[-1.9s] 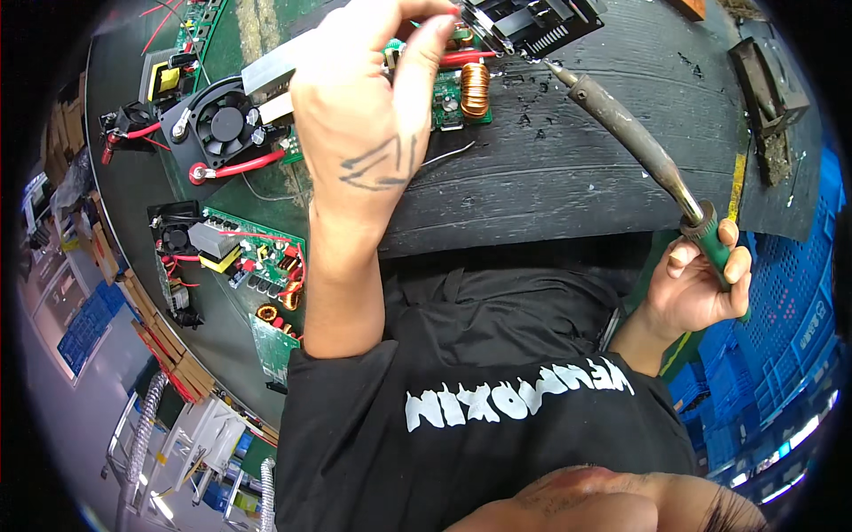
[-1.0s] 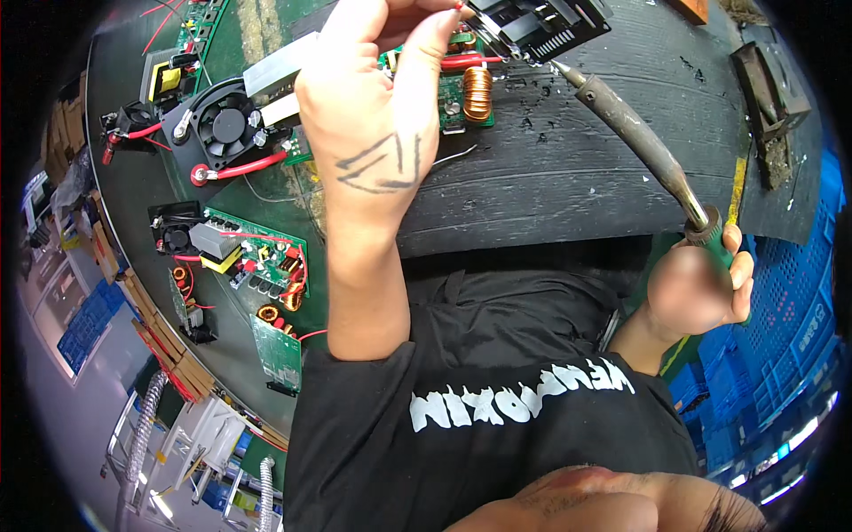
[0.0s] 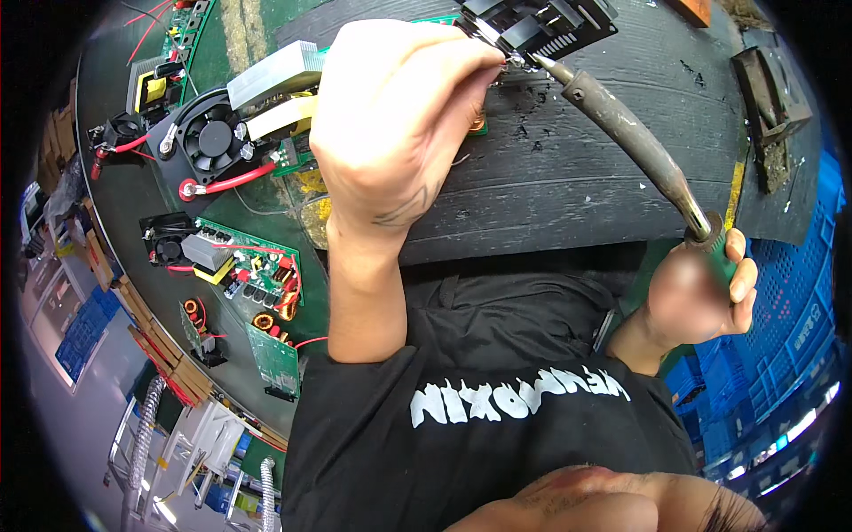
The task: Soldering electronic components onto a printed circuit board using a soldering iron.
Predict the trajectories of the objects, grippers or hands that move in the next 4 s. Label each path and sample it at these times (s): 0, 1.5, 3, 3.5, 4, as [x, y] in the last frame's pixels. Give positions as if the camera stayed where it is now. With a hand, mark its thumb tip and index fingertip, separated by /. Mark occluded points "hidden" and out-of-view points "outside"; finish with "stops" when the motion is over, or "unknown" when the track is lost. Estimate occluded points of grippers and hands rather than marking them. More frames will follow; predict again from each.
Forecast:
soldering iron with green handle: [662, 170] [689, 184] [661, 180] [657, 171] [653, 166]
black socket panel: [543, 23] [525, 12] stops
left hand: [473, 64]/[482, 44] [515, 46]/outside [454, 62]/[460, 46] [456, 71]/[467, 50] [458, 70]/[469, 51]

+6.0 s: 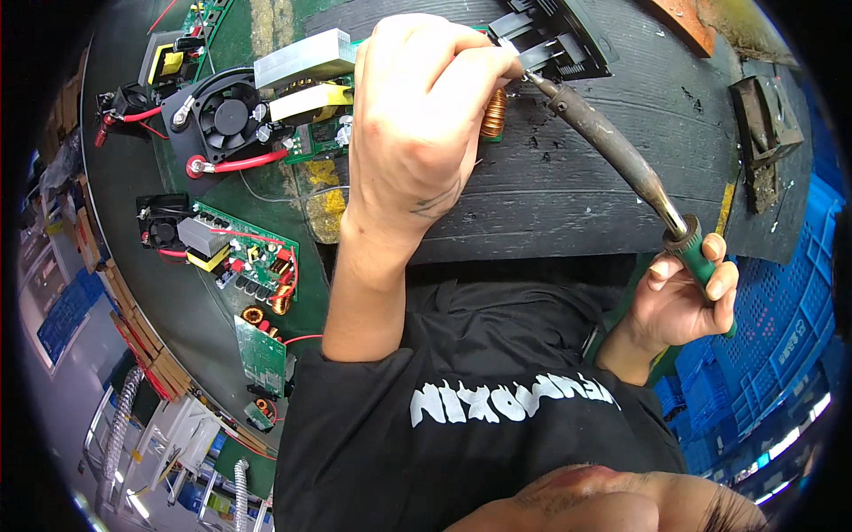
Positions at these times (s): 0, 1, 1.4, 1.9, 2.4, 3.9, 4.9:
soldering iron with green handle: hidden [643, 181] [642, 181] [643, 182] [642, 180] hidden [655, 193]
left hand: [507, 75]/[529, 60] [509, 72]/[527, 59] [511, 73]/[525, 58] [511, 74]/[528, 61] [510, 74]/[527, 61] [502, 69]/[522, 39] [514, 72]/[531, 59]

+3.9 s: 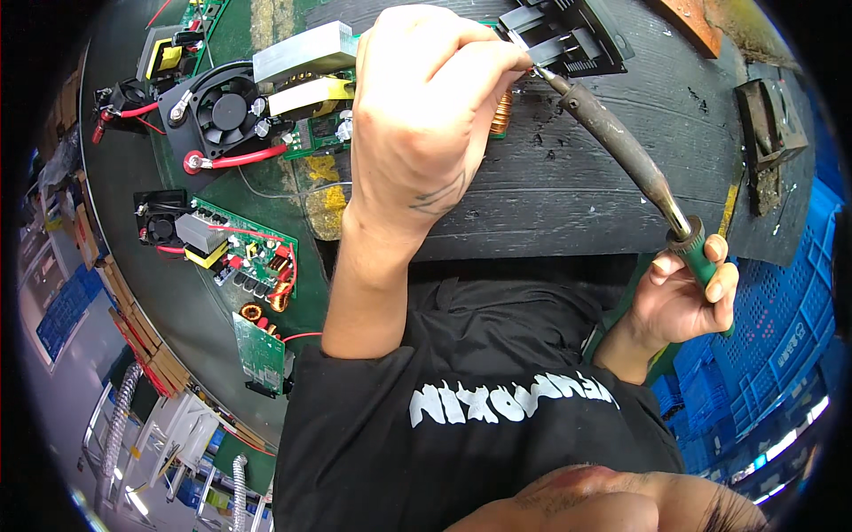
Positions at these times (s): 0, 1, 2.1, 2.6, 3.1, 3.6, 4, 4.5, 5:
soldering iron with green handle: hidden [659, 193] [668, 173] [643, 97] [677, 86] [703, 78] [696, 71] [672, 134] [694, 232]
green circuit board with fan and copper coil: [313, 456] [313, 456] [313, 456] [313, 456] [319, 458] [318, 457] [324, 470] [330, 460] hidden
silver solder wire: [293, 194] [293, 194] [293, 194] [293, 194] [293, 194] [293, 194] [293, 194] [293, 194] [393, 216]
left hand: [508, 64]/[530, 34] [520, 67]/[538, 55] [287, 310]/[269, 310] [261, 464]/[261, 461] [323, 459]/[324, 453] [318, 462]/[327, 460] [322, 480]/[320, 490] [329, 483]/[336, 484] [373, 222]/[366, 198]

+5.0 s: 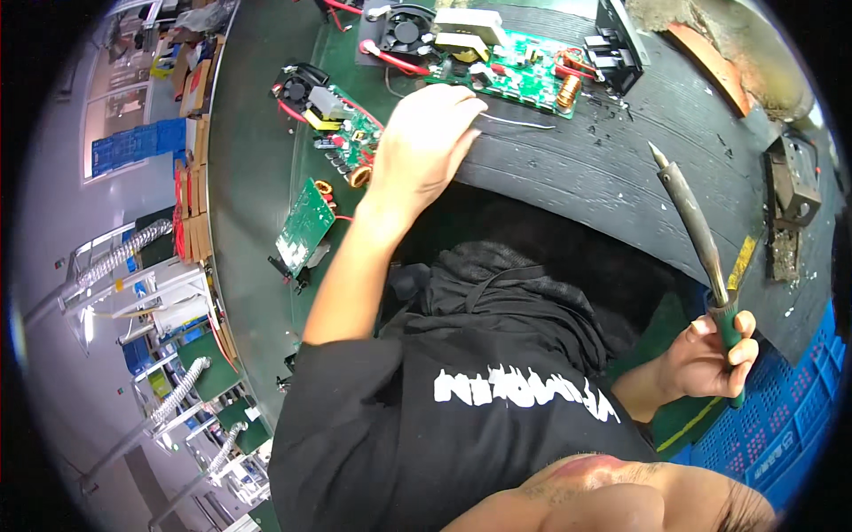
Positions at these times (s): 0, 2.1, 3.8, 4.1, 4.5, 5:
soldering iron with green handle: [703, 246] [687, 187] [691, 185] [696, 187] stops
silver solder wire: [486, 116] [557, 88] [557, 81] [553, 91] [533, 96] [533, 96]
left hand: [466, 135]/[471, 111] [536, 94]/[538, 77] [539, 91]/[543, 75] [535, 101]/[539, 85] [529, 70]/[534, 48] [572, 50]/[583, 34]
right hand: [745, 372]/[731, 356] [749, 295]/[722, 283] [750, 299]/[724, 289] [753, 302]/[728, 292] stops

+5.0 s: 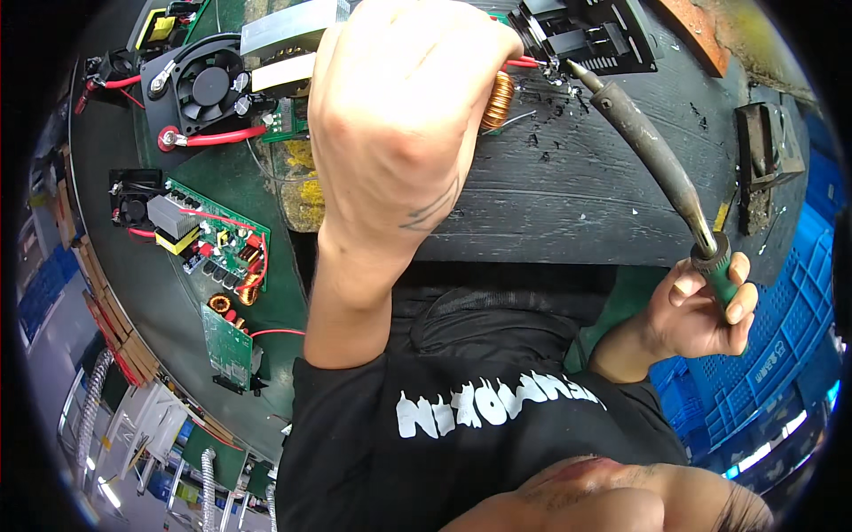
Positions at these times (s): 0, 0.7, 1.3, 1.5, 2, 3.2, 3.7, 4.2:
left hand: [501, 35]/[527, 4] [479, 19]/outside [503, 36]/[525, 15] [508, 60]/[534, 41] [504, 62]/[530, 33] [501, 64]/[537, 29] [505, 61]/[541, 27] [508, 59]/[539, 33]

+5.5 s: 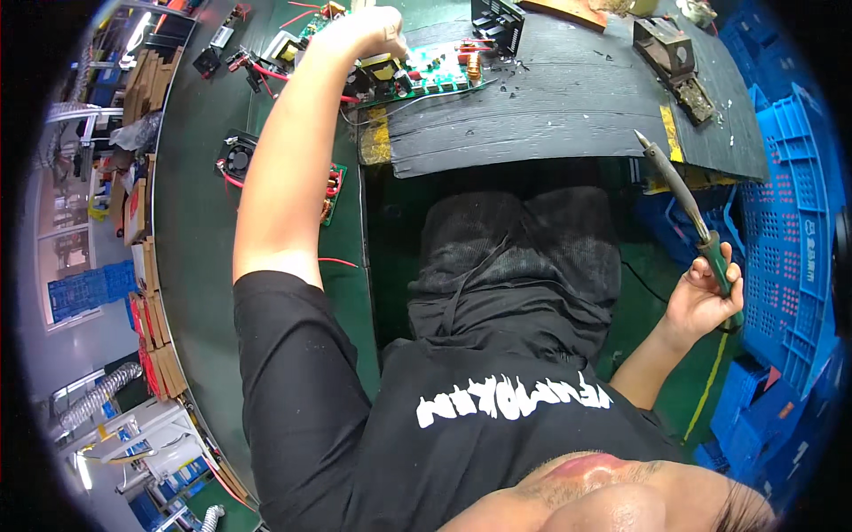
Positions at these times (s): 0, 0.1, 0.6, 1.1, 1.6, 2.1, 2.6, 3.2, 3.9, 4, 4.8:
soldering iron with green handle: [690, 210] [693, 213] [697, 211] [692, 189] [640, 108] [567, 49] [616, 86] [673, 145] [713, 173] [722, 181] [757, 230]
green circuit board with fan and heatsink: [402, 74] [402, 73] [384, 57] [175, 112] [196, 309] [196, 309] hidden hidden hidden hidden hidden
black socket panel: [498, 24] [497, 23] [497, 21] [272, 165] [201, 254] [188, 276] hidden hidden hidden hidden hidden
green circuit board with fan and heatsink: [324, 189] [324, 189] [324, 189] [324, 189] [324, 189] [324, 189] [286, 182] [301, 168] stops
silver solder wire: [399, 106] [399, 106] [399, 106] [399, 106] [399, 106] [399, 106] [399, 106] [381, 127] hidden hidden [683, 28]
left hand: [400, 58]/[386, 47] [397, 52]/[390, 38] [388, 36]/[386, 17] [163, 93]/[169, 76] [188, 314]/[188, 316] [178, 247]/[171, 240] [238, 160]/[232, 149] [357, 138]/[369, 124] unknown
right hand: [739, 279]/[728, 278] [739, 283]/[729, 282] [739, 278]/[730, 273] [742, 259]/[731, 253] [724, 162]/[707, 159] [650, 60]/[629, 58] [697, 118]/[682, 115] [736, 197]/[726, 195] [758, 230]/[748, 229] [763, 242]/[754, 240] [776, 305]/[775, 295]

